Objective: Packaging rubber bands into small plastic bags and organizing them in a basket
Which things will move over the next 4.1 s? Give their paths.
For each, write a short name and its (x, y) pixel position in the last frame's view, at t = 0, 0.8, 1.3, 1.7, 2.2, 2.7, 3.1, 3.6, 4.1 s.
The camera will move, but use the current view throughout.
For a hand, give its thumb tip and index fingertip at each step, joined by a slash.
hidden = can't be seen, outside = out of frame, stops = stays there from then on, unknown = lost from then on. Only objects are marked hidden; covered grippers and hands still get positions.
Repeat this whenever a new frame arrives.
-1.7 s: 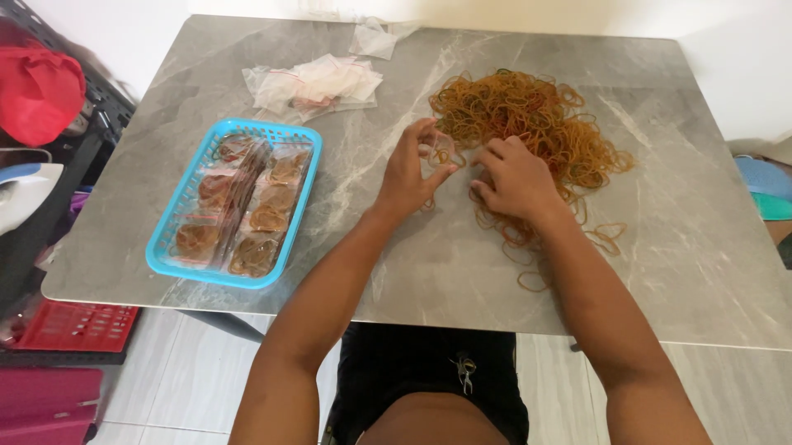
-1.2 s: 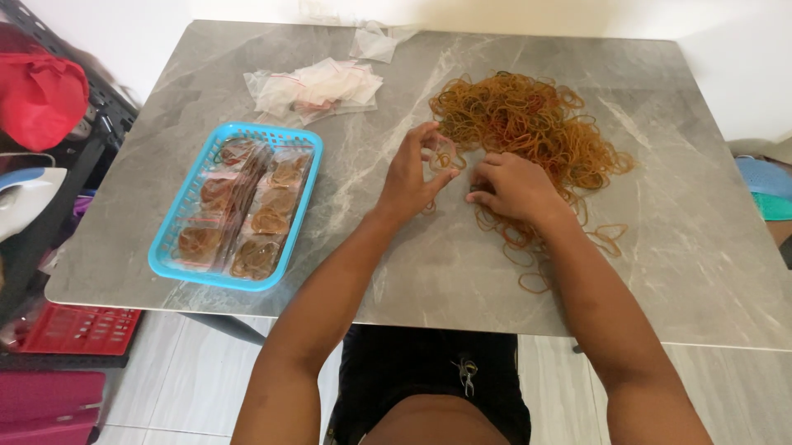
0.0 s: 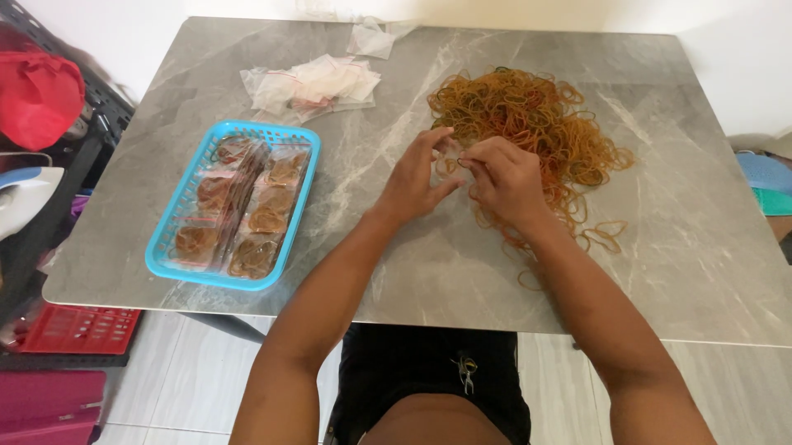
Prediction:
right hand: (465, 157)/(463, 159) (444, 182)/(443, 173) (443, 181)/(445, 171) (447, 174)/(447, 163) (443, 182)/(455, 167) (448, 180)/(461, 170) (460, 159)/(460, 156) (450, 168)/(454, 166) (444, 175)/(447, 167)

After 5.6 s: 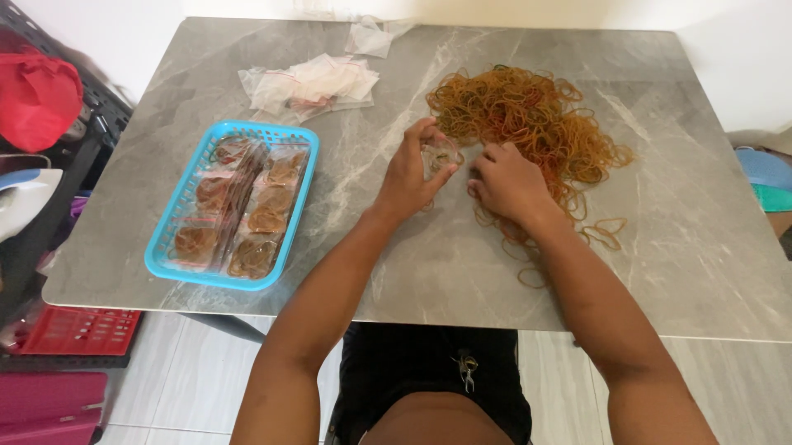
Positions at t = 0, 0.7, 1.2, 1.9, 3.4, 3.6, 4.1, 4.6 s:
reddish rubber band: hidden hidden (466, 141) (446, 153) hidden hidden hidden hidden
left hand: (453, 165)/(432, 119) (453, 165)/(434, 119) (457, 169)/(440, 123) (462, 175)/(450, 129) (457, 172)/(445, 126) (458, 175)/(447, 128) (462, 175)/(447, 127) (464, 181)/(447, 127)
right hand: (473, 186)/(479, 171) (483, 164)/(483, 156) (484, 135)/(476, 140) (458, 158)/(452, 167) (447, 174)/(445, 160) (441, 182)/(447, 170) (447, 177)/(457, 159) (442, 187)/(453, 171)

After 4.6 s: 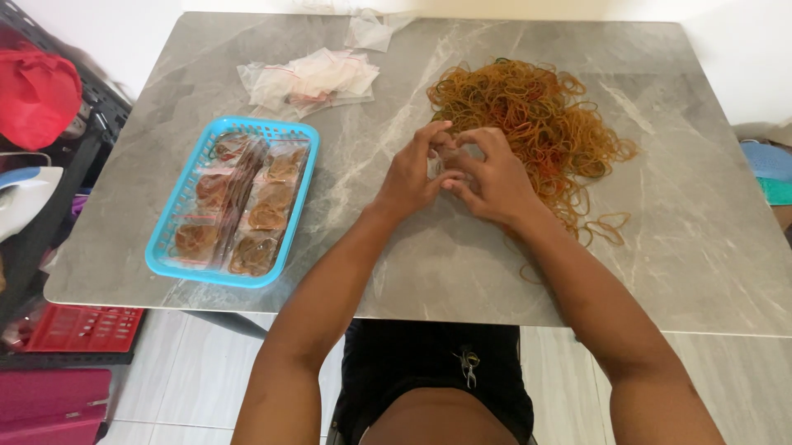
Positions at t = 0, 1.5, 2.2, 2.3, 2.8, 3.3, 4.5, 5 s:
left hand: (465, 177)/(447, 123) (461, 171)/(452, 119) (455, 165)/(448, 126) (454, 161)/(449, 125) (459, 164)/(454, 129) (452, 157)/(451, 129) (468, 174)/(453, 119) (467, 175)/(451, 121)
right hand: (442, 184)/(453, 167) (450, 174)/(456, 150) (447, 176)/(448, 160) (447, 178)/(451, 157) (504, 151)/(504, 135) (514, 135)/(512, 135) (476, 139)/(480, 139) (478, 136)/(482, 138)

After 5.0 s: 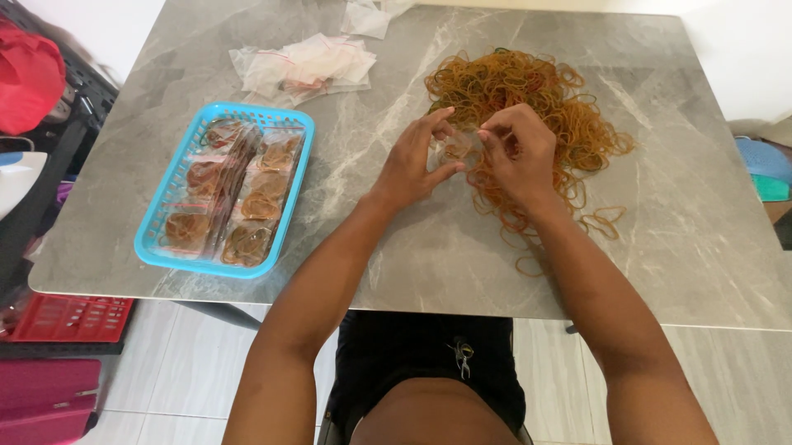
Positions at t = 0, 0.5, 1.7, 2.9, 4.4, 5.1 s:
amber rubber band: (468, 137) (454, 151) hidden hidden hidden hidden
amber rubber band: hidden hidden hidden hidden (470, 139) (453, 150)
right hand: (478, 126)/(482, 127) (464, 145)/(460, 145) (449, 166)/(449, 158) (489, 156)/(493, 146) (481, 127)/(481, 128) (466, 144)/(460, 144)

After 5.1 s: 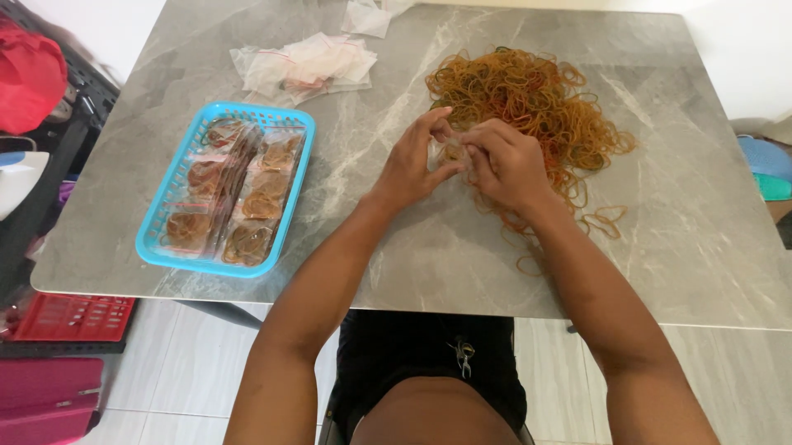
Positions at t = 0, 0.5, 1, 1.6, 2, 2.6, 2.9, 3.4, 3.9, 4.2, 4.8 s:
amber rubber band: hidden hidden hidden (473, 133) (452, 149) hidden hidden hidden hidden hidden hidden
right hand: (467, 142)/(461, 142) (481, 164)/(488, 151) (481, 151)/(484, 141) (479, 126)/(484, 127) (461, 141)/(462, 139) (476, 135)/(473, 133) (481, 164)/(485, 152) (478, 170)/(484, 165) (482, 154)/(488, 149) (488, 123)/(488, 127) (474, 133)/(473, 136)

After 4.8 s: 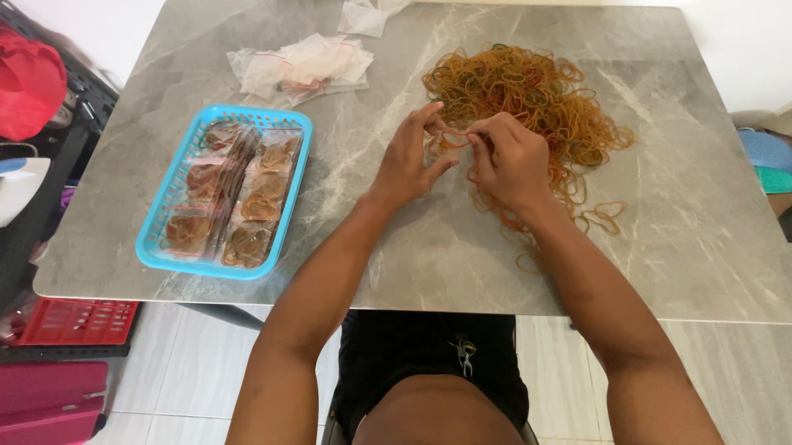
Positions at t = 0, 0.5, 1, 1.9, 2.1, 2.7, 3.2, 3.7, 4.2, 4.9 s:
reddish rubber band: (454, 136) (459, 136) (450, 147) (447, 152) hidden hidden hidden hidden hidden hidden
left hand: (458, 158)/(440, 103) (459, 158)/(440, 105) (461, 162)/(444, 108) (463, 163)/(450, 112) (460, 162)/(451, 115) (461, 166)/(452, 114) (456, 160)/(450, 114) (452, 169)/(455, 119) (454, 159)/(450, 111) (460, 155)/(447, 109)
right hand: (471, 131)/(470, 134) (475, 134)/(476, 134) (465, 142)/(461, 143) (457, 155)/(456, 151) (452, 163)/(450, 155) (457, 148)/(453, 148) (449, 161)/(445, 152) (436, 180)/(442, 168) (435, 173)/(441, 152) (447, 161)/(449, 141)

